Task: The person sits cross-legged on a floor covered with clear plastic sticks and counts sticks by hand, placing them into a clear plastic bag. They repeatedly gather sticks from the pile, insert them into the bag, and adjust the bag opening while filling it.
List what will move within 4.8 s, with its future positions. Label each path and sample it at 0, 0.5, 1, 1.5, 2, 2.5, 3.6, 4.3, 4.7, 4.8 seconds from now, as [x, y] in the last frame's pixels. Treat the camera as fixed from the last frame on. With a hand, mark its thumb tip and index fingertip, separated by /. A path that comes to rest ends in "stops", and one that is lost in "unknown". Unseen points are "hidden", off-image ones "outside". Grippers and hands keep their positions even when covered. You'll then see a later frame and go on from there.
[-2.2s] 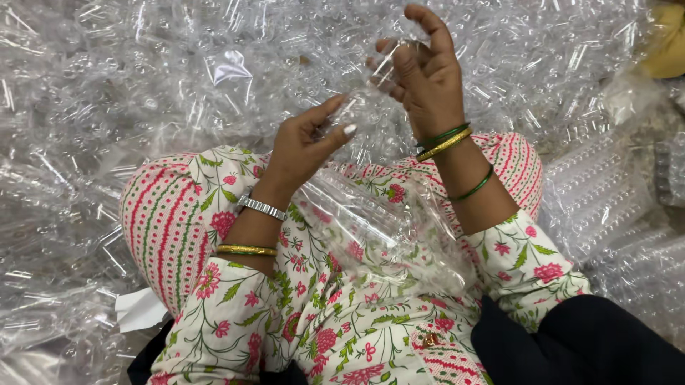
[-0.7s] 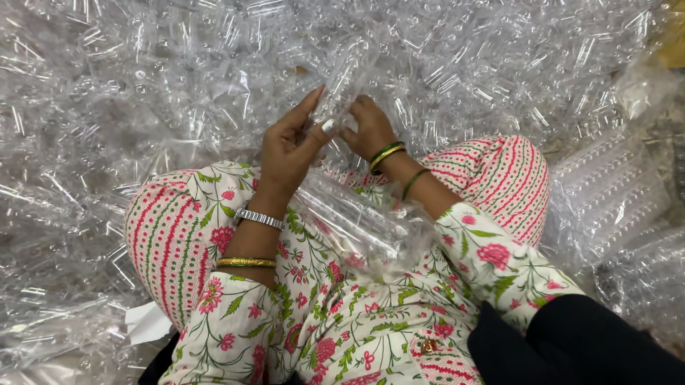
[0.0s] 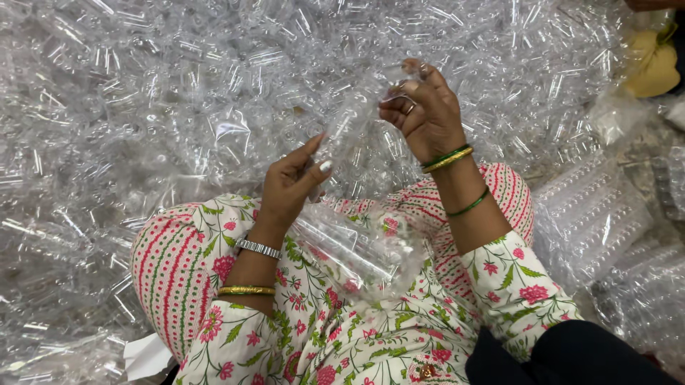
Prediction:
stack of clear plastic pieces: [346, 134] [358, 140] [363, 149] [354, 142] [359, 164] [374, 154] [481, 223] [468, 230] [431, 255] [372, 245]
left hand: [328, 171]/[324, 138] [328, 175]/[335, 147] [335, 178]/[342, 147] [315, 158]/[335, 147] [321, 186]/[333, 166] [323, 177]/[323, 160] [362, 229]/[369, 213] [385, 288]/[394, 243] [473, 318]/[508, 260] [491, 340]/[528, 269]
right hand: [411, 85]/[405, 64] [408, 106]/[392, 87] [400, 118]/[397, 125] [390, 120]/[390, 106] [422, 120]/[414, 91] [430, 144]/[423, 118] [518, 247]/[516, 215] [516, 240]/[513, 211] [486, 282]/[476, 259] [453, 298]/[431, 272]

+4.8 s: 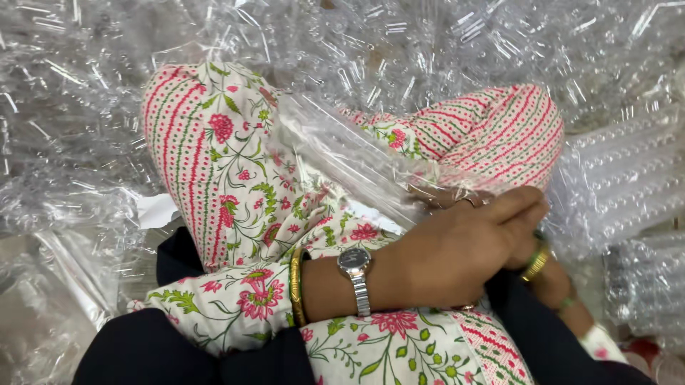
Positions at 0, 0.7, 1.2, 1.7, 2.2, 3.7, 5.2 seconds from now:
clear plastic bag: [364, 160] [359, 160] [368, 180] stops
stack of clear plastic pieces: hidden hidden hidden [352, 79] [355, 77] [353, 108] [353, 86]
left hand: [473, 273]/[534, 210] [385, 222]/[384, 203] [339, 86]/[344, 74] [347, 72]/[360, 70] [355, 67]/[348, 43] [356, 121]/[357, 93] [352, 60]/[363, 67]
right hand: [450, 237]/[435, 208] [408, 143]/[409, 137] [376, 106]/[377, 94] [403, 56]/[393, 32] [374, 48]/[369, 52] [370, 99]/[365, 95] [390, 62]/[383, 31]

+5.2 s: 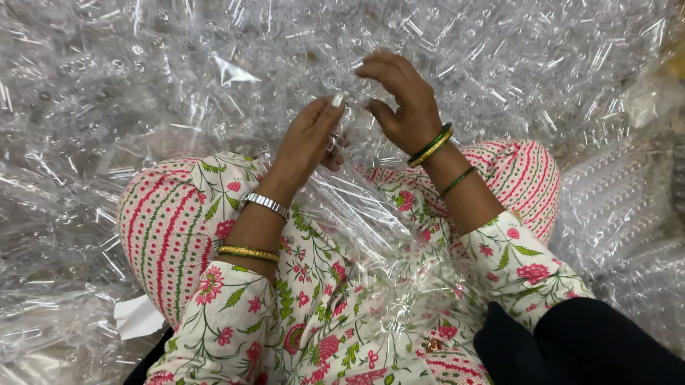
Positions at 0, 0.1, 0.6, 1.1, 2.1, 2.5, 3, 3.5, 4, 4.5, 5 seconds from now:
stack of clear plastic pieces: [337, 128] [343, 121] [339, 126] [349, 125] [365, 108] [351, 124] [359, 116] [362, 114] [348, 127] [351, 121] [347, 139]
left hand: [336, 104]/[344, 107] [328, 100]/[339, 95] [315, 98]/[331, 103] [345, 113]/[355, 125] [346, 111]/[358, 128] [334, 103]/[356, 126] [347, 115]/[362, 114] [354, 120]/[354, 97] [341, 102]/[351, 112] [358, 130]/[351, 112] [359, 157]/[352, 130]
right hand: [374, 102]/[366, 76] [384, 99]/[370, 75] [359, 150]/[365, 123] [393, 74]/[378, 67] [411, 68]/[403, 36] [355, 150]/[355, 149] [389, 85]/[383, 85] [395, 85]/[390, 99] [411, 72]/[417, 59] [377, 120]/[368, 100] [371, 131]/[360, 122]

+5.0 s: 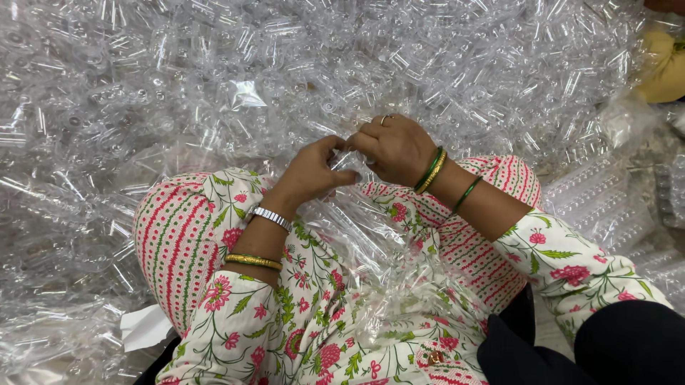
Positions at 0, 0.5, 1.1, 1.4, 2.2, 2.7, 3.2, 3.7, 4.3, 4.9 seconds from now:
stack of clear plastic pieces: [345, 160] [352, 147] [340, 118] [340, 125] [372, 142] [367, 144] [345, 103] [337, 112] [354, 126] [367, 119]
left hand: [356, 177]/[349, 153] [355, 147]/[357, 144] [337, 127]/[326, 94] [338, 135]/[330, 101] [359, 166]/[361, 141] [356, 167]/[357, 138] [337, 136]/[326, 102] [334, 134]/[321, 96] [339, 150]/[334, 120] [346, 159]/[343, 126]
right hand: [367, 153]/[356, 145] [411, 76]/[404, 81] [360, 115]/[358, 122] [346, 146]/[346, 137] [422, 103]/[407, 90] [395, 114]/[386, 102] [412, 50]/[404, 50] [344, 155]/[348, 135] [360, 175]/[347, 155] [402, 118]/[400, 77]

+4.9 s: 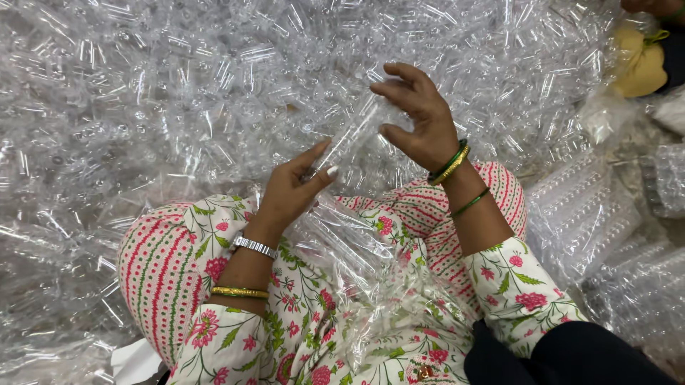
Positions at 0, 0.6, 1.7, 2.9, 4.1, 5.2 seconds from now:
stack of clear plastic pieces: [351, 134] [342, 134] [344, 131] [357, 127] [303, 95] [331, 138]
left hand: [333, 174]/[328, 142] [324, 176]/[318, 143] [321, 176]/[316, 143] [328, 175]/[325, 141] [320, 183]/[308, 158] [327, 199]/[306, 166]
right hand: [385, 131]/[378, 92] [332, 159]/[346, 145] [394, 120]/[395, 81] [410, 62]/[402, 59] [337, 191]/[322, 169] [382, 151]/[395, 98]

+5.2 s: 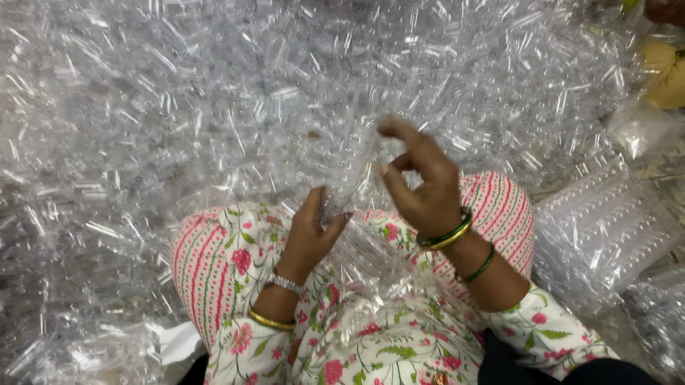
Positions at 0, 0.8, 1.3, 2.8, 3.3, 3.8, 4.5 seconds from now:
clear plastic bag: [375, 273] [344, 245] [347, 238] [359, 248] stops
stack of clear plastic pieces: [351, 160] [550, 255] [479, 250] hidden hidden hidden hidden
left hand: [348, 215]/[329, 186] [361, 300]/[343, 283] [399, 309]/[427, 235] [328, 172]/[332, 172] [335, 171]/[348, 174] [338, 157]/[351, 159] [355, 190]/[346, 171]
right hand: [387, 165]/[392, 118] [520, 254]/[523, 219] [521, 266]/[514, 234] [375, 199]/[366, 180] [397, 169]/[371, 158] [386, 146]/[380, 146] [364, 189]/[363, 182]

